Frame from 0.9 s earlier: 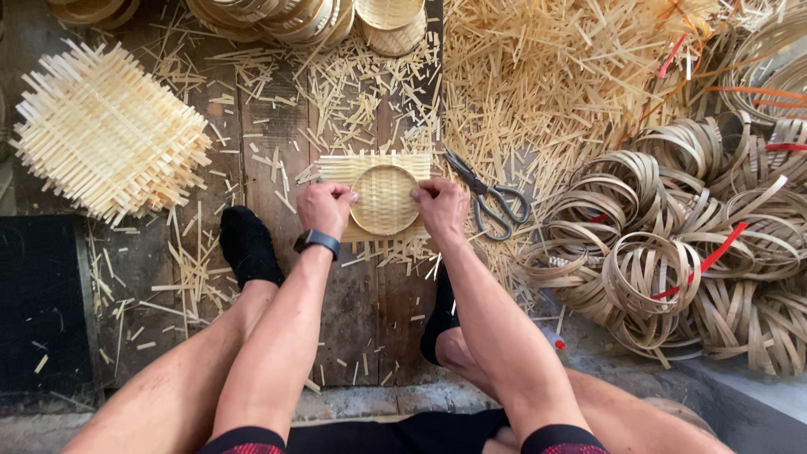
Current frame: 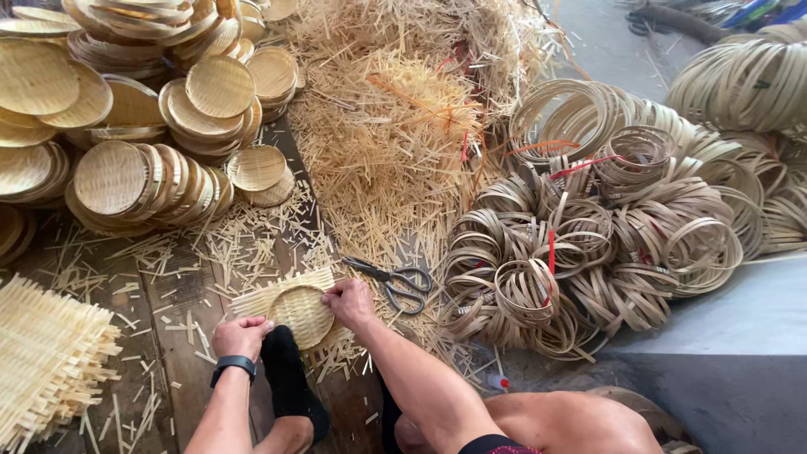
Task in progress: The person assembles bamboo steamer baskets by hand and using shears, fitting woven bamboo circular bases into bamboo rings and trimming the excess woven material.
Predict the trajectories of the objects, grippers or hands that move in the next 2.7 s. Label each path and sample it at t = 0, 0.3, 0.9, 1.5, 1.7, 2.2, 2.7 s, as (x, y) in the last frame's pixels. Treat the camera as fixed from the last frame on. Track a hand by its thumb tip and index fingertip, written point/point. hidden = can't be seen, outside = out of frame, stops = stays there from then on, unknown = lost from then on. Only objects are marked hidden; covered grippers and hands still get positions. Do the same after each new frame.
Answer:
woven bamboo mat: (293, 311) (287, 311) (309, 307) (311, 305) (309, 308) (301, 298) (294, 319)
black metal shears: (390, 280) (390, 280) (390, 280) (390, 280) (390, 280) (379, 281) (366, 278)
left hand: (270, 323)/(260, 322) (266, 321)/(257, 322) (296, 284)/(303, 273) (305, 271)/(298, 281) (304, 272)/(299, 283) (294, 286)/(288, 275) (301, 337)/(284, 307)
right hand: (323, 298)/(327, 297) (320, 299)/(326, 295) (308, 333)/(312, 353) (324, 293)/(333, 307) (321, 278)/(333, 289) (361, 261)/(373, 265) (388, 295)/(396, 278)

